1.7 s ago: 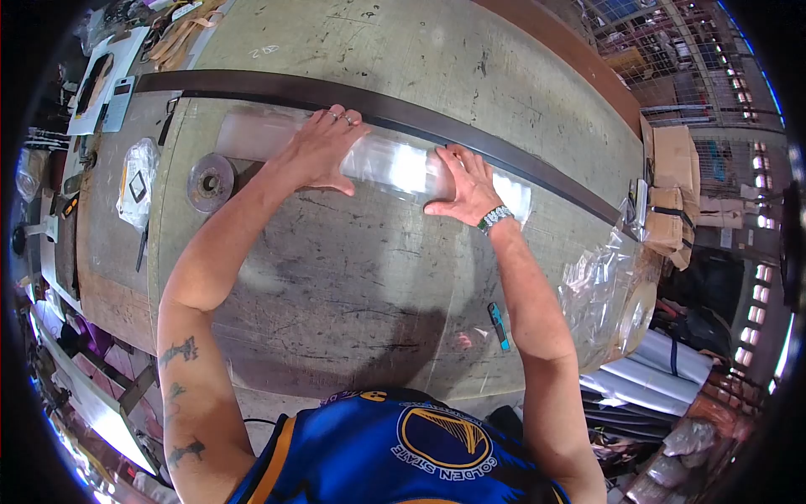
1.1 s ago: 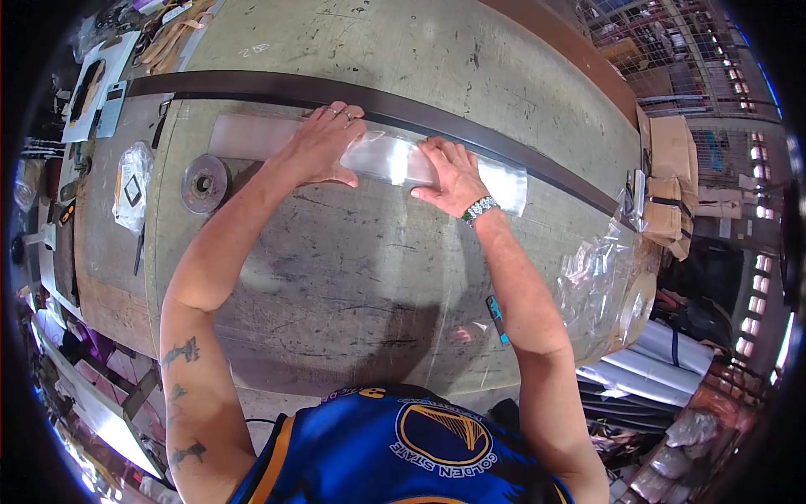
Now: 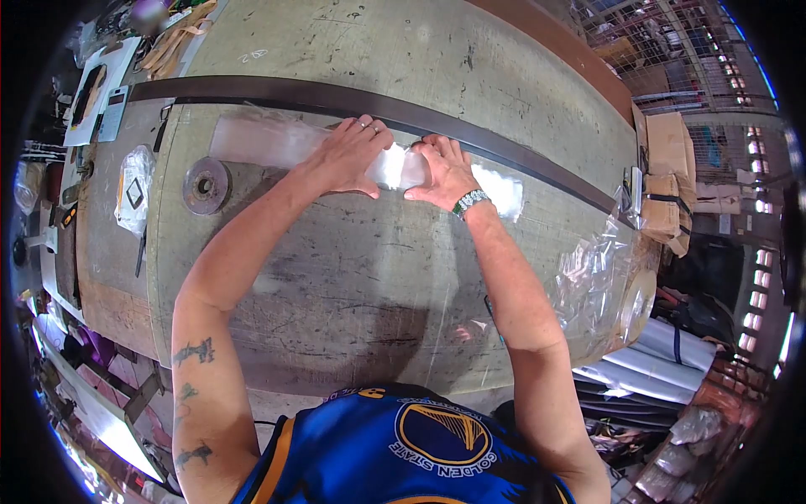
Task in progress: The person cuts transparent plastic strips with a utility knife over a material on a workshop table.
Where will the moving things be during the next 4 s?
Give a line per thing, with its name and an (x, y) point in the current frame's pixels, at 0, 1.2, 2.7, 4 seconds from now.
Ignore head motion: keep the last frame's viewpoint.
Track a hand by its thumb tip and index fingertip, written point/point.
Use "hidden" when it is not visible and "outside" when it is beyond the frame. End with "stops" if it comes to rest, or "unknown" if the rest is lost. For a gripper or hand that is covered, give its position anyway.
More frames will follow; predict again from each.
clear plastic strip: (388, 161) (352, 154) (392, 169) (324, 142)
left hand: (371, 191)/(383, 145) (253, 144)/(256, 136) (282, 176)/(280, 162) (226, 104)/(216, 114)
right hand: (412, 199)/(417, 149) (430, 181)/(443, 171) (493, 222)/(496, 223) (419, 165)/(424, 132)

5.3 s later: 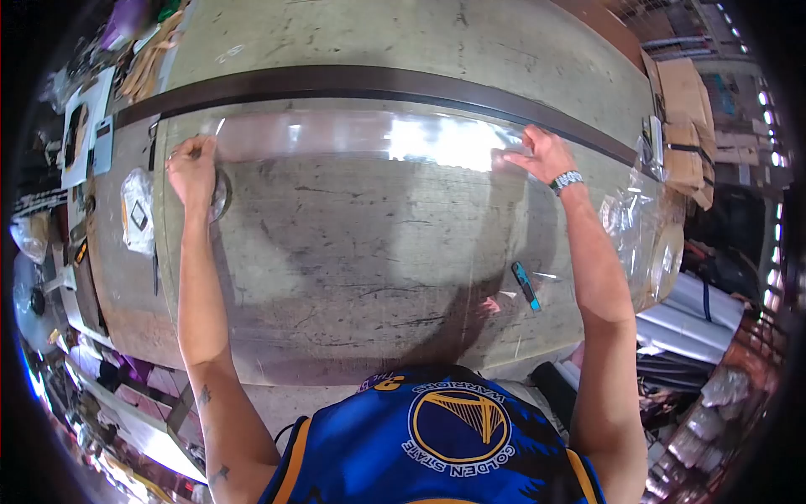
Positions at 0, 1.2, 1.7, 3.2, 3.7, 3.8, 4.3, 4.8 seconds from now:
teal utility knife: (525, 286) (525, 286) (525, 286) (525, 286) (525, 286) (525, 286) (520, 282) (556, 291)
clear plastic strip: (365, 135) (380, 135) (385, 135) (364, 131) (383, 115) stops
long crumpled clear plastic film: (630, 233) (630, 233) (630, 233) (630, 233) (630, 233) (630, 233) (630, 233) (613, 258)
left hand: (212, 139)/(206, 142) (354, 166)/(367, 109) (357, 154)/(373, 109) (246, 156)/(250, 114) (299, 198)/(292, 135) (349, 243)/(339, 192) (519, 318)/(531, 295) (501, 296)/(500, 284)
right hand: (510, 159)/(527, 142) (433, 174)/(435, 110) (431, 167)/(436, 114) (476, 172)/(474, 128) (486, 277)/(498, 249) (504, 310)/(518, 289) (529, 310)/(539, 303) (572, 321)/(574, 316)

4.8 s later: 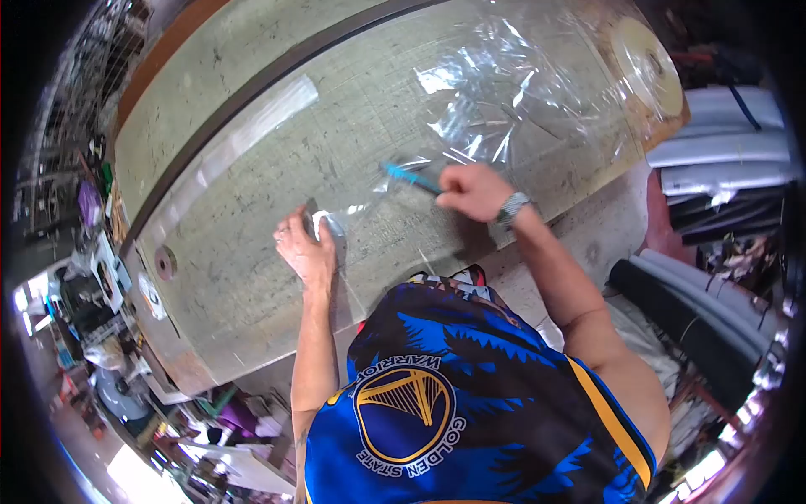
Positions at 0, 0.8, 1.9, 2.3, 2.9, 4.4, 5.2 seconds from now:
teal utility knife: (414, 179) (318, 154) (341, 140) stops
long crumpled clear plastic film: (485, 94) (501, 80) (390, 173) (346, 194) (307, 210) (358, 167) (468, 120)
left hand: (326, 222)/(312, 212) (369, 249)/(368, 245) (216, 352)/(215, 349) (191, 342)/(189, 340) (183, 334)/(178, 337) (184, 333)/(181, 333) (304, 254)/(306, 239)
right hand: (442, 202)/(449, 194) (333, 164)/(333, 145) (298, 291)/(296, 286) (297, 256)/(296, 255) (296, 252)/(296, 251) (329, 225)/(337, 215) (329, 226)/(334, 209)

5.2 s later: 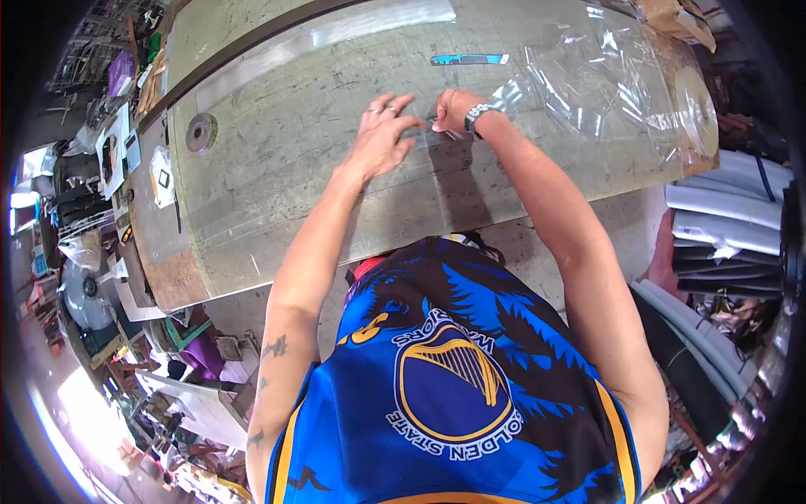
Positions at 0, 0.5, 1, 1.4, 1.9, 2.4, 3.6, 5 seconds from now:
teal utility knife: (469, 59) (469, 59) (451, 53) (504, 168) (458, 163) (449, 153) (499, 113) (480, 127)
clear plastic strip: hidden hidden hidden hidden hidden hidden (334, 161) (351, 149)
long crumpled clear plastic film: (586, 86) (591, 78) (596, 75) (584, 83) (577, 92) (580, 85) (570, 39) (570, 39)
left hand: (408, 143)/(417, 128) (416, 141)/(430, 126) (415, 142)/(427, 126) (412, 140)/(427, 124) (412, 139)/(428, 122) (414, 139)/(428, 122) (407, 150)/(430, 123) (362, 117)/(356, 107)
right hand: (435, 129)/(442, 116) (435, 109)/(444, 99) (463, 59)/(468, 52) (491, 149)/(487, 155) (431, 144)/(434, 147) (426, 137)/(430, 135) (487, 112)/(489, 111) (369, 139)/(369, 136)

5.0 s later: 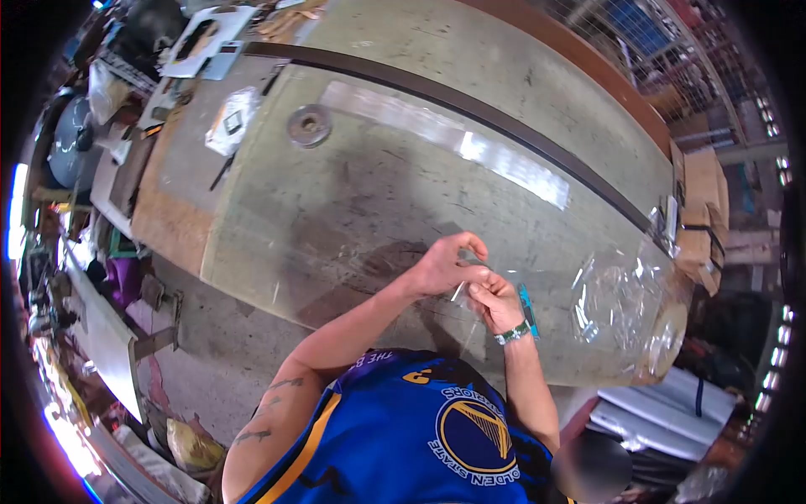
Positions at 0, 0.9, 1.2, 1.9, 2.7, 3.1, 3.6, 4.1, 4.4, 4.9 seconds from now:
clear plastic strip: (456, 285) (439, 146) (437, 146) (441, 155) (457, 147) (451, 139) (457, 127) stops
left hand: (488, 275)/(484, 258) (334, 99)/(322, 96) (332, 97)/(319, 87) (459, 148)/(463, 132) (464, 148)/(462, 134) (462, 150)/(456, 124) (327, 136)/(300, 111) (330, 136)/(303, 109) (407, 189)/(390, 157) (455, 286)/(453, 280)
right hand: (473, 286)/(471, 281) (563, 184)/(566, 186) (559, 187)/(565, 188) (557, 187)/(559, 185) (541, 190)/(543, 174) (538, 216)/(546, 198) (549, 309)/(565, 294) (537, 318)/(552, 304) (530, 321)/(544, 309) (546, 333)/(548, 322)

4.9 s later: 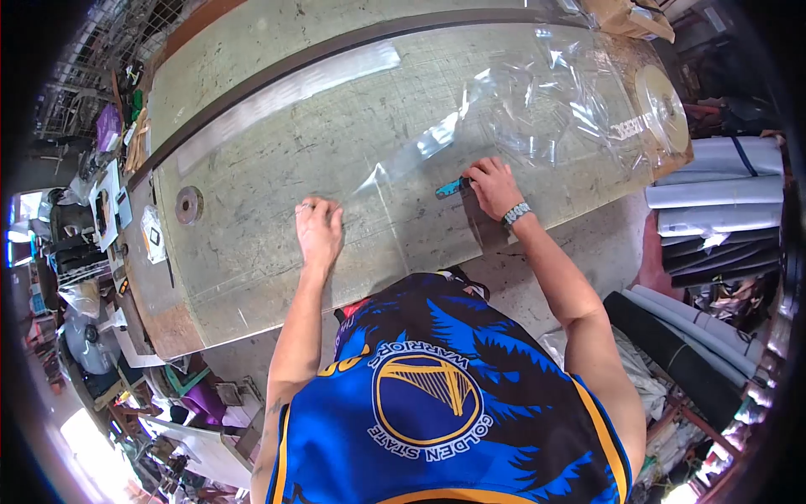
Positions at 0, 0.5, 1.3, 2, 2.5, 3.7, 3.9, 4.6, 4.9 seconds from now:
teal utility knife: (456, 185) (478, 175) stops
long crumpled clear plastic film: (535, 107) (523, 113) (546, 105) (571, 104) (574, 95) (466, 124) (450, 125) (427, 128) (427, 124)
left hand: (339, 211)/(332, 209) (308, 269)/(309, 270) (223, 238)/(210, 243) (373, 210)/(380, 204) (337, 242)/(342, 236) (186, 290)/(184, 294) (187, 290)/(178, 296) (180, 286)/(175, 288) (180, 287)/(173, 288)
right hand: (475, 186)/(466, 173) (374, 249)/(340, 227) (419, 151)/(415, 145) (412, 193)/(403, 170) (364, 237)/(367, 229) (351, 221)/(360, 222) (342, 225)/(351, 225) (327, 221)/(335, 218) (330, 218)/(337, 216)

